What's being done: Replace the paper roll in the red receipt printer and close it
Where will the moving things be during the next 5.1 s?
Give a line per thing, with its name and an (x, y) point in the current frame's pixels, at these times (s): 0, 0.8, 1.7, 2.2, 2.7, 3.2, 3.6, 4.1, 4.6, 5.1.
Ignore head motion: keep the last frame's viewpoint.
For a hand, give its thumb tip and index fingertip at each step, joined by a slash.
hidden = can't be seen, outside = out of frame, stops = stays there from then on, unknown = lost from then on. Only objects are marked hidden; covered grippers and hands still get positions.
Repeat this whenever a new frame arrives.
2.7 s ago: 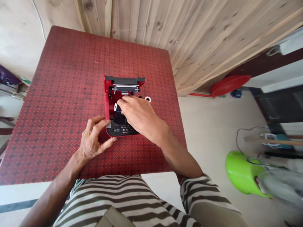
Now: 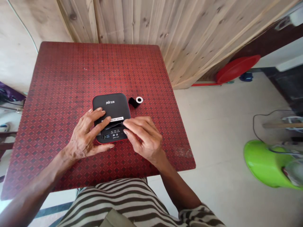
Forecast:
black paper roll with white end: hidden hidden (113, 112) (109, 117) (108, 112) (148, 122) (138, 129) stops
black paper roll with white end: (138, 101) (138, 101) (138, 101) (138, 101) (138, 101) (138, 101) (138, 101) (138, 101) (118, 116) (110, 116)
left hand: (113, 146)/(111, 121) (107, 142)/(99, 130) stops
right hand: (128, 131)/(121, 126) (136, 131)/(129, 132) (139, 124)/(135, 122) (107, 107)/(105, 110) (109, 109)/(106, 111) (144, 127)/(147, 119) (137, 138)/(138, 124) (135, 106)/(136, 99) (122, 120)/(115, 114) (113, 111)/(111, 112)

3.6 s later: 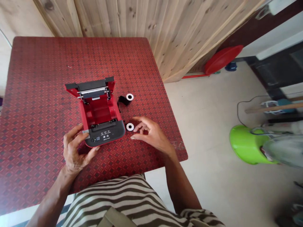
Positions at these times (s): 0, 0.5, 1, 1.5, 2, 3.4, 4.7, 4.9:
black paper roll with white end: (129, 98) (128, 98) (104, 118) (99, 116) (98, 116) hidden hidden hidden
left hand: (99, 144)/(86, 133) (99, 143)/(87, 133) (99, 144)/(87, 133) (100, 145)/(88, 133) (100, 145)/(88, 133) (101, 150)/(97, 117) (99, 144)/(86, 133) (99, 143)/(86, 134)
right hand: (129, 136)/(130, 122) (125, 104)/(126, 97) (111, 121)/(103, 115) (102, 111)/(100, 113) (102, 110)/(101, 114) (108, 134)/(104, 133) (131, 105)/(129, 103) (131, 105)/(129, 104)

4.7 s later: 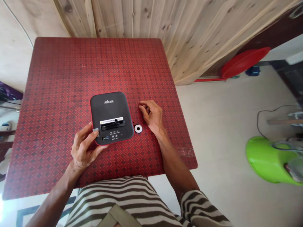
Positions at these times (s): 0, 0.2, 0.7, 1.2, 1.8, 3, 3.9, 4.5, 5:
black paper roll with white end: (138, 129) (138, 129) (138, 129) (138, 129) (138, 129) (138, 129) (138, 129) (137, 128) (129, 138)
black paper roll with white end: hidden hidden hidden hidden (107, 115) (106, 114) (134, 101) stops
left hand: (107, 142)/(97, 131) (107, 142)/(97, 131) (107, 143)/(97, 131) (106, 143)/(97, 131) (107, 142)/(96, 130) (108, 143)/(96, 127) (107, 141)/(96, 125) (107, 141)/(96, 125) (107, 146)/(93, 125)
right hand: (141, 106)/(138, 104) (141, 106)/(138, 105) (140, 106)/(138, 105) (140, 107)/(138, 105) (114, 112)/(111, 113) (107, 107)/(104, 108) (129, 104)/(136, 101) (135, 135)/(136, 124) (133, 151)/(125, 136)

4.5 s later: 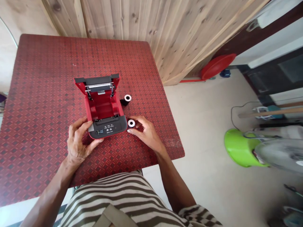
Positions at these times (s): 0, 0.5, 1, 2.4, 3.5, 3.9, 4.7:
black paper roll with white end: (131, 124) (125, 125) (102, 120) (103, 111) (104, 113) (105, 113) hidden
left hand: (103, 137)/(92, 121) (103, 142)/(88, 121) (95, 132)/(91, 123) (90, 134)/(89, 138) (81, 125)/(80, 128) (87, 83)/(74, 62) (104, 145)/(106, 116)
right hand: (129, 131)/(130, 120) (128, 138)/(120, 127) (100, 142)/(100, 125) (108, 112)/(103, 113) (107, 136)/(104, 125) (114, 128)/(109, 128) (114, 130)/(110, 127)

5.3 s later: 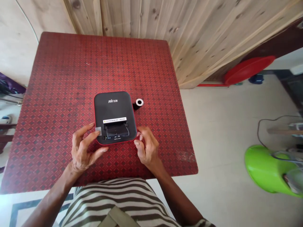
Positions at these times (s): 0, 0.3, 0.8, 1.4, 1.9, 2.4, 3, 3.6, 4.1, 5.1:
black paper roll with white end: hidden hidden hidden hidden (114, 115) (111, 113) (110, 111) (110, 113) (150, 125) (142, 135)
right hand: (137, 139)/(133, 131) (129, 143)/(130, 129) (129, 145)/(130, 130) (134, 141)/(131, 132) (145, 137)/(136, 130) (112, 109)/(109, 112) (110, 106)/(106, 102) (115, 113)/(109, 111) (140, 131)/(146, 124) (141, 111)/(142, 99)

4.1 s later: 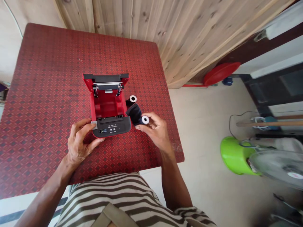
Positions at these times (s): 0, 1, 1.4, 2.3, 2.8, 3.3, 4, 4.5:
black paper roll with white end: (143, 120) (137, 129) stops
black paper roll with white end: (132, 100) (132, 100) (149, 98) (108, 109) (106, 107) (107, 107) hidden hidden
left hand: (103, 137)/(94, 124) (103, 137)/(93, 124) (103, 137)/(94, 123) (104, 138)/(94, 124) (102, 138)/(93, 124) (95, 90)/(85, 56) (109, 143)/(108, 115) (108, 141)/(101, 116)
right hand: (134, 125)/(139, 119) (135, 107)/(135, 96) (146, 105)/(141, 92) (108, 104)/(106, 108) (109, 121)/(99, 116) (111, 124)/(110, 126) (112, 131)/(110, 125) (135, 104)/(131, 105)

